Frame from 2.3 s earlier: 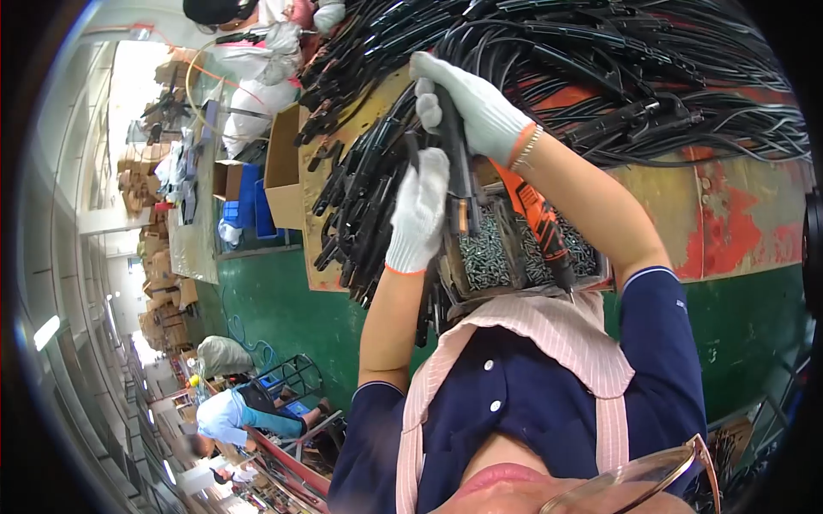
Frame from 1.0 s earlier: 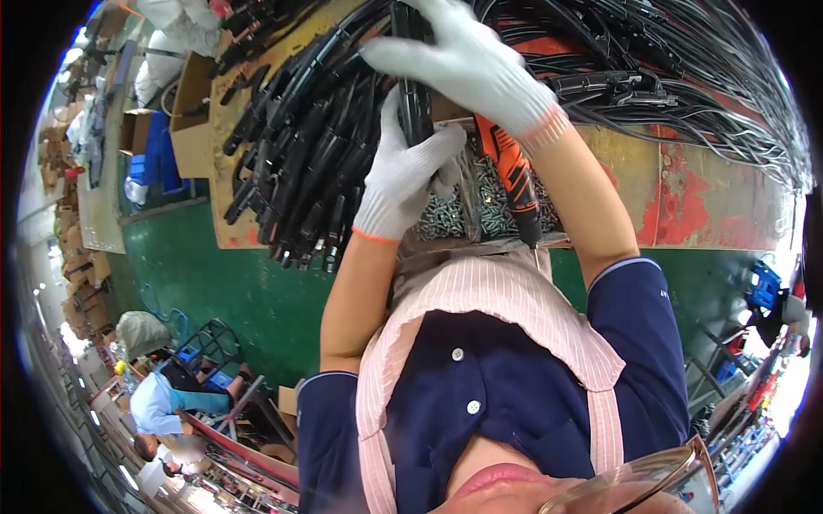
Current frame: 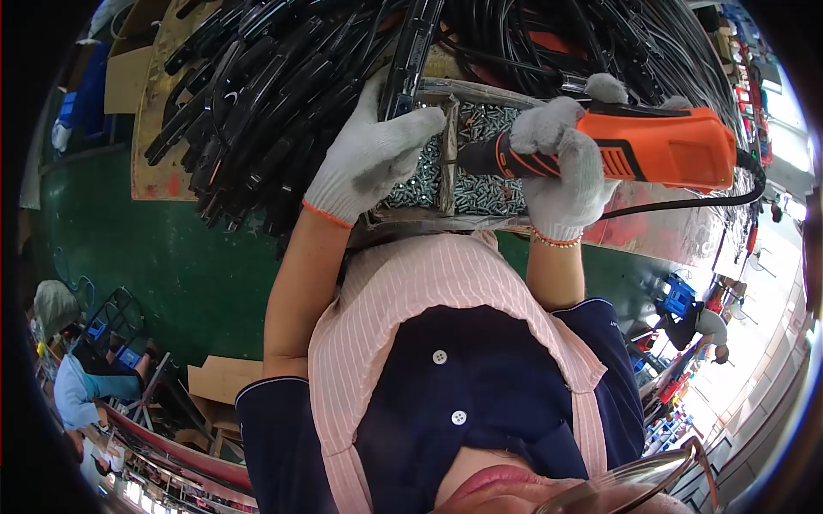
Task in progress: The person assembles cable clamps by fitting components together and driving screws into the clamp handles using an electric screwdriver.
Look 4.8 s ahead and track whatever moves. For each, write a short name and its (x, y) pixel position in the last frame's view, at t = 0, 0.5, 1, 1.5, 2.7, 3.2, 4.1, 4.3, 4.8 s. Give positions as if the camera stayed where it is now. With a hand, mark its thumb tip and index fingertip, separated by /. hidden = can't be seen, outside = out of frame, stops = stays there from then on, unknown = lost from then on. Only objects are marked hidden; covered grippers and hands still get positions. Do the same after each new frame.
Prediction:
orange electric screwdriver: (611, 146) (613, 139) (613, 106) (639, 160) (680, 190) (658, 169) (688, 175) (704, 175) (667, 166)
black cable clamp: (409, 62) (407, 61) (400, 59) (403, 58) (404, 54) (407, 54) (406, 52) (403, 44) (411, 70)
left hand: (439, 119)/(406, 81) (435, 110)/(406, 76) (324, 67)/(406, 55) (331, 63)/(407, 53) (373, 71)/(420, 75) (352, 72)/(428, 85) (337, 67)/(405, 62) (406, 74)/(425, 76) (440, 128)/(454, 138)
right hand: (562, 136)/(603, 72) (580, 122)/(612, 69) (649, 87)/(640, 65) (644, 140)/(679, 98) (701, 179)/(758, 145) (637, 144)/(693, 87) (615, 167)/(624, 92) (693, 166)/(747, 134) (648, 141)/(676, 133)

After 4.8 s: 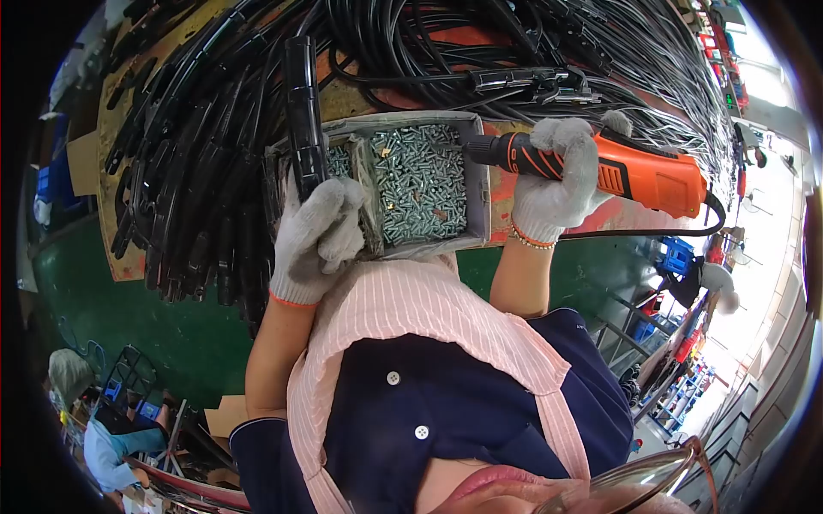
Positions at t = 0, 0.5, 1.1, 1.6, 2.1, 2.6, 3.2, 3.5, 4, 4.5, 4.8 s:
orange electric screwdriver: (598, 167) (606, 161) (561, 126) (581, 183) (573, 231) (571, 229) (424, 148) (432, 161) stops
black cable clamp: (305, 122) (309, 119) (334, 110) (345, 107) (362, 106) (357, 106) (162, 77) (155, 78) (155, 78) (155, 78) hidden
black cable clamp: hidden hidden hidden hidden hidden hidden hidden (91, 86) (114, 71) hidden hidden
left hand: (328, 188)/(348, 191) (343, 191)/(336, 165) (351, 191)/(337, 148) (359, 189)/(333, 137) (366, 198)/(333, 138) (369, 200)/(329, 136) (114, 163)/(112, 93) (72, 116)/(74, 99) (125, 93)/(130, 79) unknown
right hand: (573, 137)/(614, 116) (598, 130)/(631, 111) (614, 103)/(618, 69) (570, 197)/(634, 100) (400, 242)/(558, 127) (428, 251)/(595, 153) (416, 170)/(447, 91) (391, 33)/outside outside outside (153, 37)/(144, 6)

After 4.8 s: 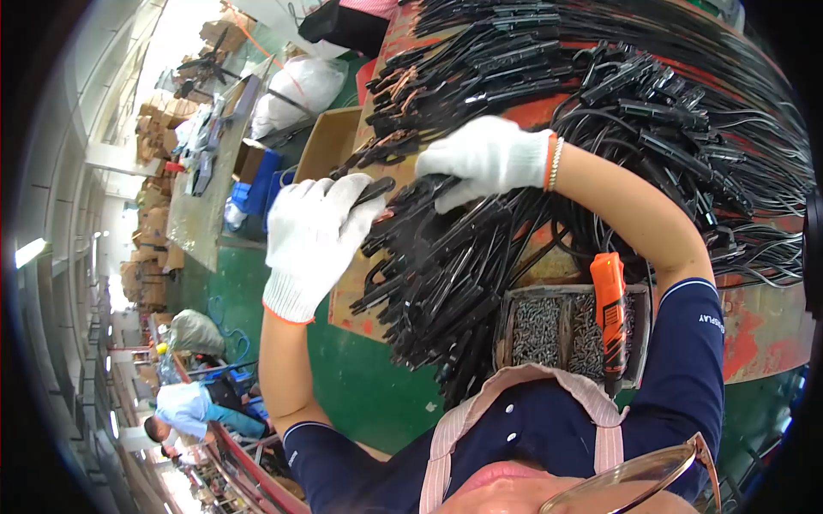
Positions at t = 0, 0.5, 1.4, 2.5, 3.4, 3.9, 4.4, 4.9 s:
orange electric screwdriver: (611, 315) (611, 315) (611, 315) (612, 312) (637, 325) (667, 320) (654, 313) (680, 317)
black cable clamp: (373, 191) (466, 242) (561, 243) (520, 280) (520, 284) (518, 287) (523, 291) (528, 287)
left hand: (377, 203)/(364, 183) (442, 215)/(482, 244) (534, 239)/(516, 206) (535, 326)/(531, 298) (537, 337)/(523, 293) (504, 308)/(536, 307) (500, 307)/(531, 297) (516, 308)/(528, 290)
right hand: (446, 207)/(426, 169) (496, 225)/(479, 176) (567, 163)/(564, 174) (599, 327)/(624, 293) (594, 320)/(629, 279) (653, 311)/(678, 275) (641, 304)/(667, 272) (664, 309)/(697, 278)

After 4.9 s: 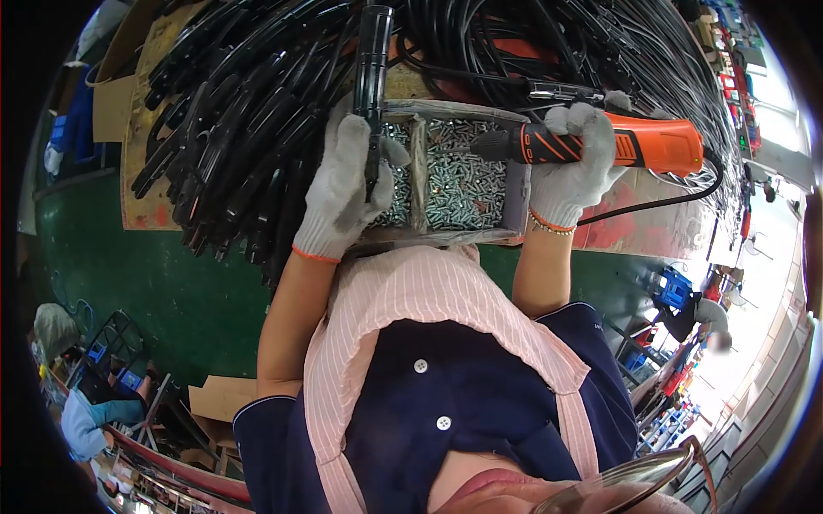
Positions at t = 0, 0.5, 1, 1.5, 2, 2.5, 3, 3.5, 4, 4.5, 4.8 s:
orange electric screwdriver: (598, 143) (598, 143) (591, 133) (581, 132) (607, 214) (604, 228) (635, 209) (626, 171) (633, 180) (646, 179) (630, 145)
black cable clamp: (370, 90) (369, 87) (379, 88) (376, 89) (377, 88) (380, 90) (384, 89) (374, 79) (376, 74) (381, 78) (386, 81)
left hand: (354, 113)/(367, 105) (338, 110)/(395, 157) (325, 108)/(402, 128) (316, 112)/(412, 147) (327, 109)/(393, 109) (331, 111)/(396, 111) (339, 111)/(398, 114) (414, 129)/(397, 120) (416, 128)/(396, 114) (426, 145)/(412, 121) (430, 157)/(398, 109)
right hand: (590, 118)/(624, 98) (582, 117)/(621, 97) (624, 103)/(618, 87) (608, 103)/(614, 86) (589, 194)/(671, 140) (575, 186)/(659, 126) (568, 160)/(637, 115) (596, 146)/(638, 127) (614, 157)/(647, 137) (650, 161)/(667, 143) (671, 129)/(673, 115)

